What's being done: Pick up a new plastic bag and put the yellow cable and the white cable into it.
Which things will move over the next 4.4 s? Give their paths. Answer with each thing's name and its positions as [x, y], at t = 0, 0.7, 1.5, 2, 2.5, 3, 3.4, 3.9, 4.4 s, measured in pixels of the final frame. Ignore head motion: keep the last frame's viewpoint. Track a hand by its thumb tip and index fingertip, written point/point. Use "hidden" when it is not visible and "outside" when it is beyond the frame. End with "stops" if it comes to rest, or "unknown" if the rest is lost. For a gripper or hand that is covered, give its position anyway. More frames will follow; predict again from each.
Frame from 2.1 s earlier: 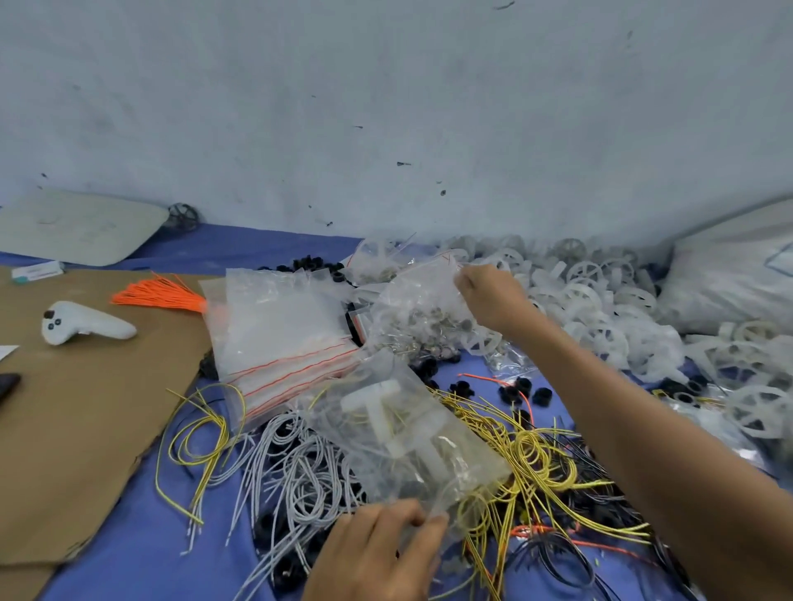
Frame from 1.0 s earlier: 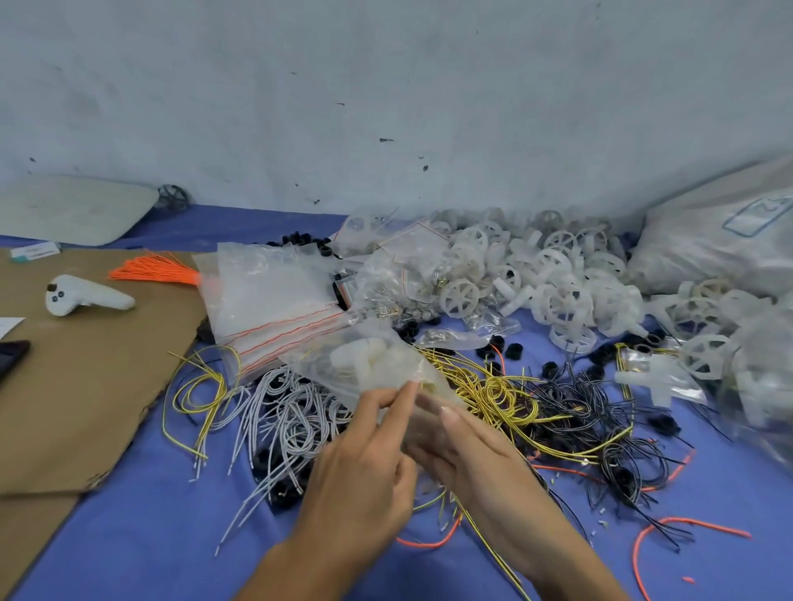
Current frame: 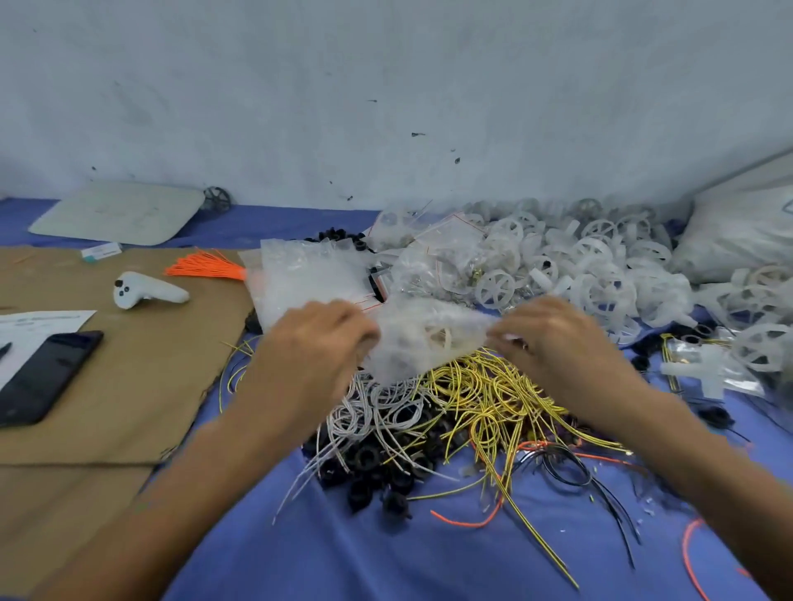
clear zip bag filled with parts: [424, 337] [449, 439] [448, 446] [432, 451] [428, 450] [433, 442] [450, 451] [472, 488] [463, 469]
left hand: [369, 341]/[369, 341] [373, 351]/[375, 353] [382, 355]/[351, 334] [365, 360]/[335, 340] [359, 363]/[339, 340] [376, 367]/[379, 359] [414, 381]/[407, 351] [514, 372]/[503, 366] [436, 376]/[430, 375]
right hand: [488, 343]/[490, 340] [526, 357]/[539, 366] [379, 365]/[378, 341] [391, 360]/[404, 362] [428, 360]/[434, 362] [512, 364]/[520, 365] [525, 367]/[533, 368] [522, 382]/[529, 381] [528, 382]/[540, 391]

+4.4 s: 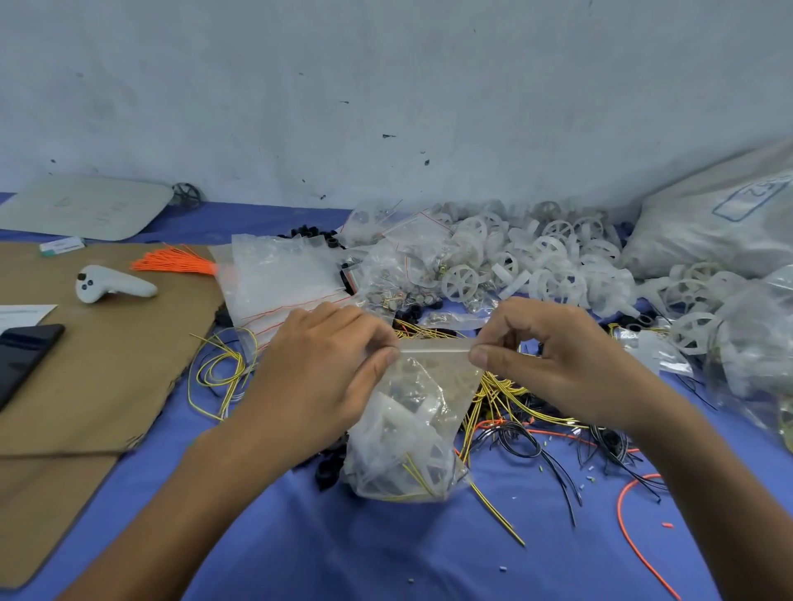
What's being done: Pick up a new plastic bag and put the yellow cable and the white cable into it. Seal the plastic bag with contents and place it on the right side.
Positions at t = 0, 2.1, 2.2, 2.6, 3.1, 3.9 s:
clear zip bag filled with parts: [409, 421] outside outside hidden hidden hidden
right hand: [474, 353]/[483, 361] [781, 298]/outside [610, 349]/[611, 336] [489, 398]/[488, 392] [484, 400]/[486, 395] [484, 413]/[485, 398]

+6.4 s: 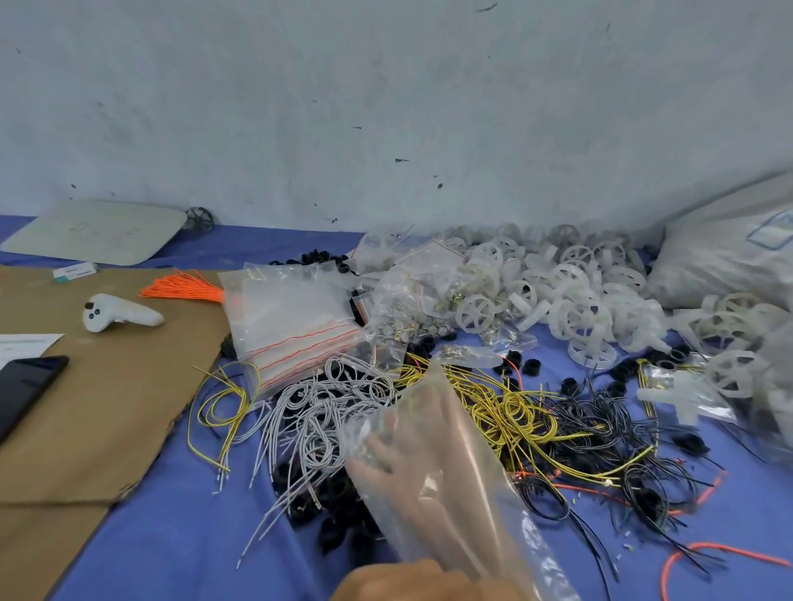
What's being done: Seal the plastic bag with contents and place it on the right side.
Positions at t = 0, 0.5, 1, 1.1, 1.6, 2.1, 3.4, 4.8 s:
new clear zip bag: hidden [410, 407] [408, 404] [411, 406] [424, 402] [435, 399] [415, 406] [430, 415]
coiled yellow cable: hidden hidden [521, 421] [521, 423] [629, 369] [726, 320] [393, 381] [394, 384]
coiled black cable: hidden [554, 504] [554, 504] [554, 504] [554, 504] [554, 504] [554, 504] [578, 474]

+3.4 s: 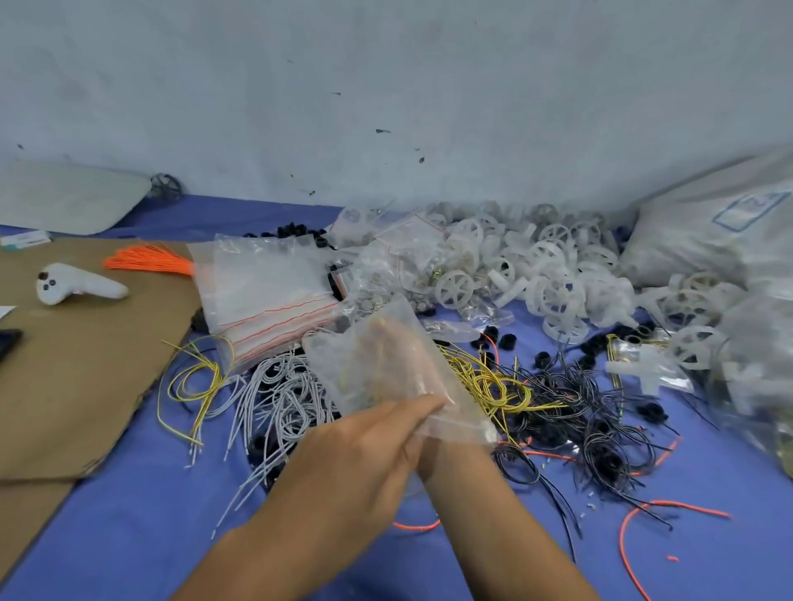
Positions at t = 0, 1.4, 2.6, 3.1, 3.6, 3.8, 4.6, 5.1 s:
new clear zip bag: [394, 374] [408, 385] [372, 347] [387, 312] [398, 330] [403, 343] [384, 353] [379, 358]
coiled yellow cable: [372, 353] [373, 354] [356, 338] [376, 340] [380, 352] [382, 359] [372, 344] hidden
coiled black cable: [527, 471] [549, 441] [383, 354] [375, 328] [385, 331] [380, 336] [359, 358] hidden
coiled white cable: hidden hidden hidden [305, 424] [308, 421] [405, 472] [436, 412] [403, 386]
left hand: [424, 432]/[447, 393] [418, 405]/[431, 368] [391, 368]/[406, 333] [375, 258]/[389, 243] [380, 282]/[397, 267] [381, 296]/[399, 279] [419, 393]/[434, 359] [414, 394]/[428, 348]
right hand: [407, 398]/[398, 389] [569, 443]/[552, 428] [397, 380]/[381, 362] [311, 443]/[298, 429] [331, 414]/[317, 400] [400, 452]/[386, 427] [398, 391]/[384, 385] unknown

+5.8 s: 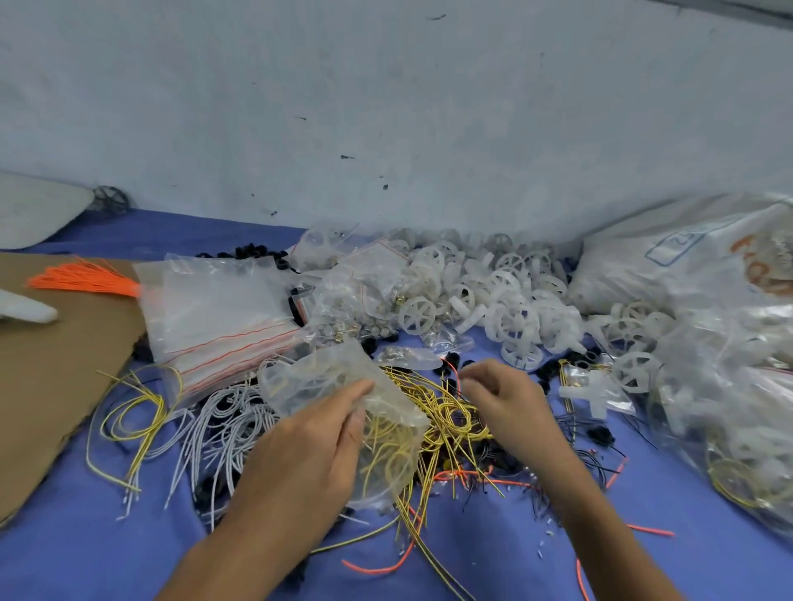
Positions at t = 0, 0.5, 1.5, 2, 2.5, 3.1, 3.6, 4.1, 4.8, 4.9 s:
new clear zip bag: [353, 415] [354, 411] [339, 407] [350, 414] [338, 409] [350, 412] [330, 396] [330, 392] [349, 399] [357, 399]
coiled white cable: [316, 384] [313, 387] [312, 401] [307, 392] [301, 387] [311, 397] [301, 402] hidden hidden hidden
small black plastic ring: [469, 365] [469, 364] [384, 463] hidden hidden hidden hidden hidden hidden hidden
small clear packet of metal parts: [409, 358] [409, 358] [409, 358] [409, 358] [404, 349] [485, 508] [382, 459] [329, 390] [336, 374] [337, 374]
left hand: [367, 411]/[379, 377] [372, 416]/[384, 375] [378, 433]/[387, 393] [367, 415]/[375, 372] [363, 416]/[370, 367] [381, 427]/[388, 393] [386, 444]/[396, 407] [365, 451]/[382, 409] [383, 442]/[396, 411] [392, 448]/[405, 426]
right hand: [465, 381]/[454, 378] [477, 367]/[470, 361] [399, 479]/[386, 460] [431, 349]/[422, 347] [410, 341]/[417, 353] [448, 461]/[427, 441] [375, 460]/[360, 451] [420, 491]/[415, 480] [516, 343]/[514, 328] [516, 333]/[522, 308]

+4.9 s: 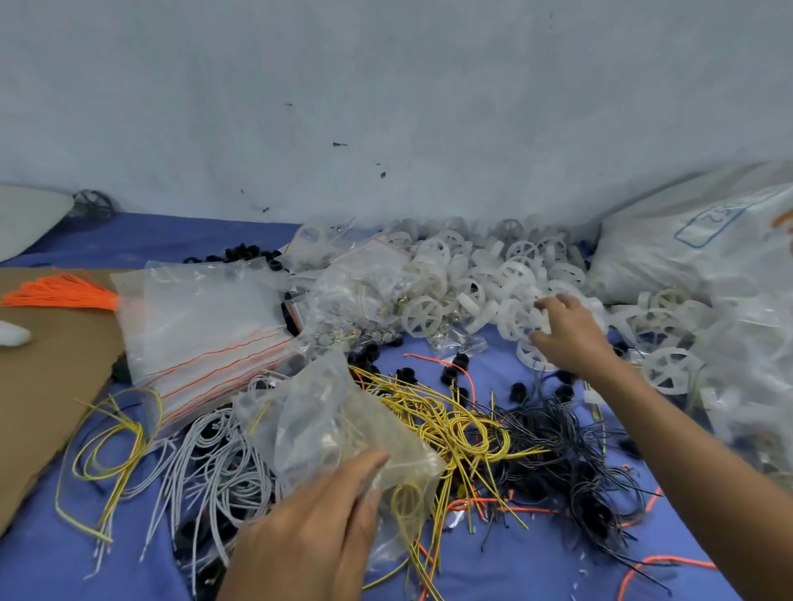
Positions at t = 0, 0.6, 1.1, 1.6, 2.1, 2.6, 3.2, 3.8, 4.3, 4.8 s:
new clear zip bag: [347, 440] [349, 441] [340, 452] [312, 441] [308, 437] [311, 436] [294, 433] [320, 459] [303, 372] [326, 476]
coiled yellow cable: hidden hidden hidden hidden hidden hidden hidden hidden [315, 418] [347, 553]
coiled black cable: hidden hidden hidden hidden hidden hidden hidden hidden [278, 474] [289, 600]
white plastic spoked wheels: [539, 341] [550, 338] [547, 511] [427, 528] outside [318, 454] [291, 421] [301, 473] [301, 492] [314, 589]
left hand: [391, 504]/[408, 471] [398, 525]/[416, 484] [390, 462]/[399, 423] [387, 451]/[397, 411] [388, 453]/[395, 433] [388, 482]/[408, 452] [361, 474]/[388, 432] outside/[354, 551] [175, 268]/[187, 255] [270, 347]/[274, 360]
right hand: [533, 333]/[539, 304] [559, 333]/[561, 321] [559, 497]/[530, 468] [413, 500]/[420, 488] outside/[407, 573] [370, 513]/[373, 536] [327, 490]/[319, 481] [397, 423]/[393, 414] [400, 236]/[407, 248] [395, 325]/[408, 340]

